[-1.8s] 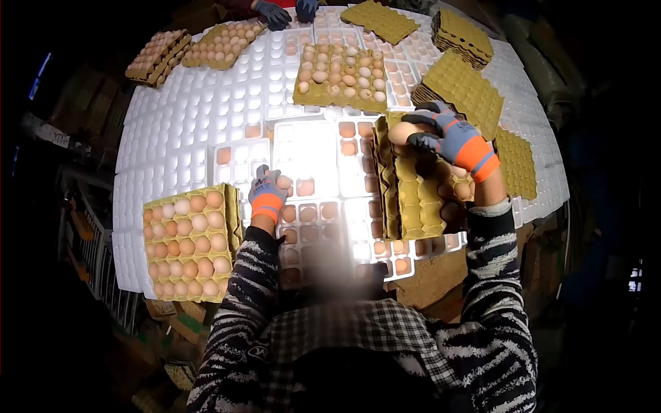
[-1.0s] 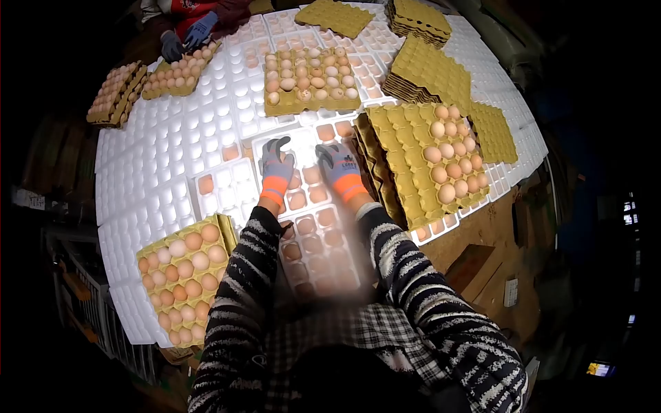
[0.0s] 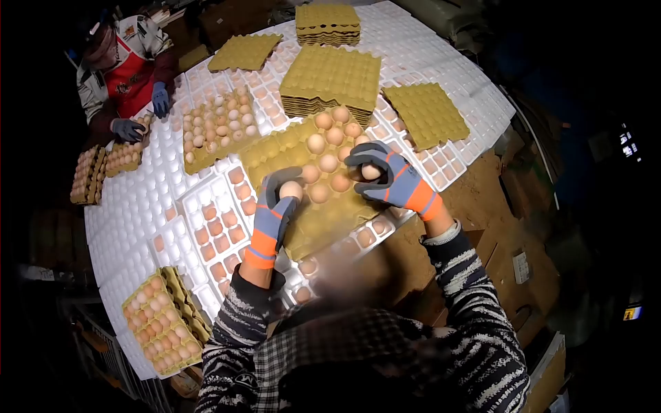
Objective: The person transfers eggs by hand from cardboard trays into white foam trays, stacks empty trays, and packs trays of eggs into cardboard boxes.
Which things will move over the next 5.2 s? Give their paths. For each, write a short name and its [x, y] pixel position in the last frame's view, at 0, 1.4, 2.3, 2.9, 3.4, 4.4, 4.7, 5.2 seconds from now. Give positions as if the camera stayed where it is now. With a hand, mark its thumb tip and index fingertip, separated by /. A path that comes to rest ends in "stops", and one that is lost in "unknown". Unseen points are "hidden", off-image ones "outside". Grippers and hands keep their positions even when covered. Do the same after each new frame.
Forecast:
handful of brown eggs: [291, 191] [263, 246] hidden hidden hidden hidden hidden hidden
handful of brown eggs: [370, 170] [290, 272] hidden hidden hidden hidden hidden hidden
handful of brown eggs: hidden hidden [310, 137] [310, 137] [334, 133] [188, 214] [189, 204] hidden
handful of brown eggs: hidden hidden hidden [346, 152] [366, 141] [205, 167] [197, 192] hidden
left hand: [301, 193]/[297, 171] [264, 258]/[271, 237] [221, 240]/[220, 227] [307, 154]/[300, 124] [342, 146]/[329, 129] [193, 217]/[182, 209] [189, 204]/[188, 194] [174, 184]/[166, 175]
right hand: [360, 187]/[350, 161] [286, 281]/[280, 270] [211, 192]/[207, 183] [340, 163]/[349, 147] [361, 148]/[374, 133] [209, 173]/[208, 155] [199, 196]/[197, 191] [167, 180]/[167, 174]

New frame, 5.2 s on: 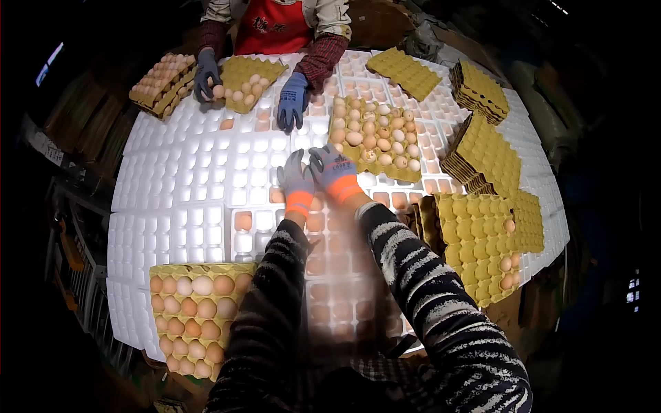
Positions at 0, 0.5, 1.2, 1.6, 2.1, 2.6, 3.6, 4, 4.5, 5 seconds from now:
brown egg: [509, 225] [509, 225] [516, 220] [385, 149] hidden hidden hidden hidden hidden hidden
handful of brown eggs: [507, 273] [507, 273] [507, 273] [506, 271] [505, 270] [504, 269] [312, 282] [255, 227] [236, 224] [258, 224]
handful of brown eggs: [515, 269] [515, 269] [515, 269] [519, 271] [522, 273] [526, 275] [493, 261] [286, 242] [259, 230] [278, 243]
left hand: [309, 168]/[303, 151] [323, 183]/[317, 170] [369, 212]/[359, 188] [368, 281]/[357, 258] [362, 280]/[356, 257] [516, 297]/[523, 277] [325, 303]/[314, 275] [259, 235]/[261, 222] [225, 231]/[232, 216] [272, 374]/[271, 341]
right hand: [313, 162]/[313, 153] [303, 142]/[299, 124] [520, 221]/[521, 214] [391, 154]/[382, 145] [499, 188]/[487, 173] [535, 285]/[537, 268] [495, 284]/[505, 255] [288, 246]/[283, 232] [256, 231]/[249, 213] [456, 288]/[469, 263]

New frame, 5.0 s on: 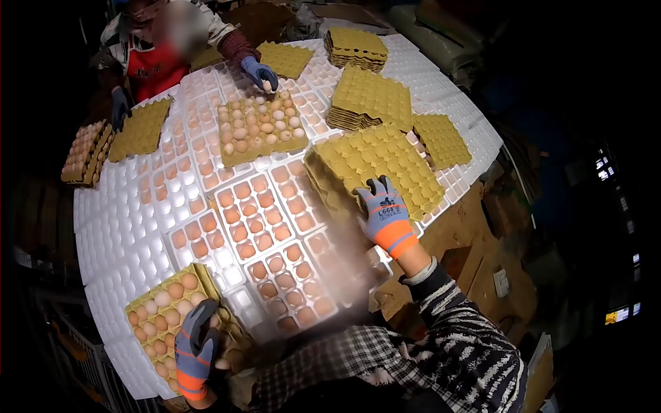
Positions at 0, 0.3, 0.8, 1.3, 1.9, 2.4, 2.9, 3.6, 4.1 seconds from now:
yellow cardboard egg tray: [380, 170] [428, 74] [379, 90] [376, 93] stops
handful of brown eggs: hidden hidden hidden hidden [199, 372] [200, 342] [192, 322] [133, 397] [134, 392]
handful of brown eggs: hidden hidden hidden hidden [241, 343] [230, 325] [216, 309] [145, 396] [134, 381]
left hand: [216, 335]/[209, 309] [280, 340]/[273, 306] [338, 325]/[328, 303] [322, 349]/[310, 329] [223, 383]/[208, 371] [215, 363]/[202, 345] [199, 338]/[187, 324] [136, 399]/[124, 398] [129, 393]/[120, 383]
right hand: [360, 214]/[361, 187] [417, 115]/[415, 92] [348, 109]/[344, 80] [341, 104]/[340, 84] [237, 373]/[223, 358] [227, 348]/[211, 329] [210, 331]/[202, 312] [142, 409]/[130, 397] [126, 390]/[115, 382]

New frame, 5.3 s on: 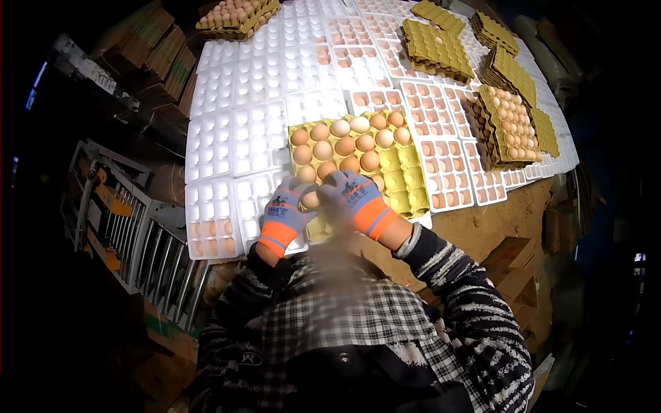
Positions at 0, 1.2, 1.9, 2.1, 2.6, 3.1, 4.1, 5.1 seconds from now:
handful of brown eggs: [308, 198] [184, 211] [189, 200] [189, 200] hidden hidden hidden hidden
handful of brown eggs: [330, 188] [214, 201] [218, 196] [218, 196] hidden hidden hidden hidden
handful of brown eggs: hidden [298, 145] [298, 145] [301, 153] [286, 132] [331, 121] hidden [254, 145]
handful of brown eggs: hidden [306, 140] [314, 143] [324, 145] [335, 118] [361, 118] hidden [276, 147]
left hand: [313, 212]/[310, 185] [189, 213]/[182, 200] [276, 172]/[273, 140] [304, 162]/[303, 138] [295, 135]/[286, 122] [335, 130]/[336, 110] [266, 139]/[266, 124] [367, 150]/[361, 134]
right hand: [327, 205]/[327, 193] [216, 197]/[208, 190] [316, 149]/[310, 138] [316, 154]/[318, 149] [335, 121]/[332, 105] [363, 119]/[362, 110] [267, 146]/[264, 137] [396, 143]/[395, 129]

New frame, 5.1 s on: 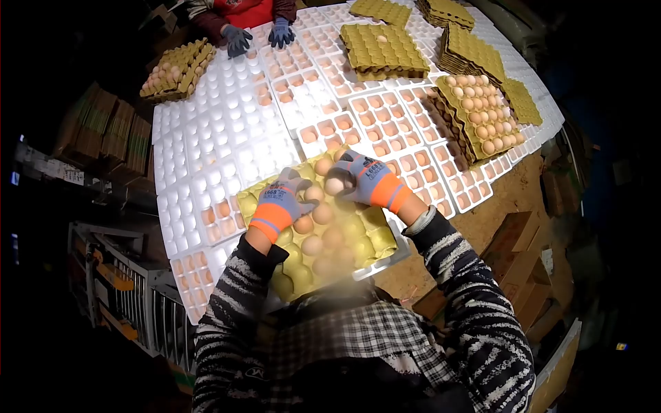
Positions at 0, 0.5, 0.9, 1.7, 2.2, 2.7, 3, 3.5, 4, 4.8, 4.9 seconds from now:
yellow cardboard egg tray: [315, 225] [315, 225] [315, 225] [315, 225] [315, 225] [315, 225] [315, 225] [315, 225] [315, 225] [304, 218] [303, 220]
handful of brown eggs: [310, 194] [325, 166] [230, 181] [206, 184] [203, 191] [203, 191] [203, 191] [203, 191] hidden hidden hidden
handful of brown eggs: [336, 184] [364, 143] [318, 150] [216, 175] [222, 174] [222, 174] [222, 174] [222, 174] hidden hidden hidden
handful of brown eggs: hidden hidden [307, 257] [307, 257] [307, 257] [306, 250] [275, 232] [211, 228] [174, 247] [175, 238] [175, 238]
handful of brown eggs: hidden hidden [328, 248] [329, 249] [330, 249] [342, 242] [351, 222] [277, 210] [183, 233] [192, 231] [192, 231]
left hand: [314, 206]/[306, 187] [327, 182]/[321, 160] [230, 187]/[218, 170] [202, 180]/[200, 167] [292, 288]/[290, 264] [309, 260]/[306, 236] [288, 241]/[282, 220] [217, 240]/[202, 222] [176, 247]/[168, 237] [172, 235]/[171, 234] [172, 233]/[170, 232]
right hand: [341, 193]/[337, 176] [363, 152]/[354, 133] [319, 161]/[307, 139] [207, 185]/[206, 178] [341, 265]/[328, 248] [343, 257]/[333, 232] [346, 240]/[334, 214] [278, 224]/[258, 201] [177, 236]/[175, 229] [257, 254]/[258, 211] [258, 268]/[258, 229]

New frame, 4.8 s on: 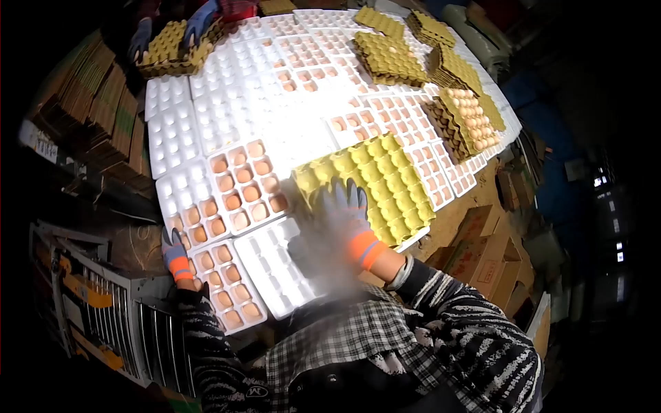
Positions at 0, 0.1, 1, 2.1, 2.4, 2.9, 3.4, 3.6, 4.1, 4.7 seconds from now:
yellow cardboard egg tray: [364, 194] [368, 194] [485, 118] stops
handful of brown eggs: hidden hidden [358, 247] [336, 224] [296, 238] [261, 264] [267, 250] [272, 253] hidden hidden
handful of brown eggs: hidden hidden [381, 237] [362, 213] [348, 216] [275, 232] [296, 240] hidden hidden hidden
handful of brown eggs: hidden hidden hidden hidden hidden [323, 198] [323, 198] [325, 207] [311, 188] [280, 181]
handful of brown eggs: hidden hidden hidden hidden hidden [340, 190] [340, 190] [343, 193] [320, 176] [329, 159]
left hand: [173, 229]/[167, 229] [172, 227]/[165, 228] [333, 263]/[315, 244] [337, 238]/[331, 215] [302, 240]/[288, 222] [265, 268]/[254, 251] [284, 253]/[279, 235] [334, 222]/[329, 200] [326, 199]/[317, 180] [296, 186]/[282, 167]
right hand: [315, 235]/[324, 186] [326, 246]/[326, 204] [471, 132]/[474, 111] [375, 222]/[365, 211] [359, 223]/[351, 208] [294, 246]/[276, 234] [310, 258]/[297, 241] [352, 201]/[347, 195] [323, 189]/[322, 181] [334, 163]/[330, 156]

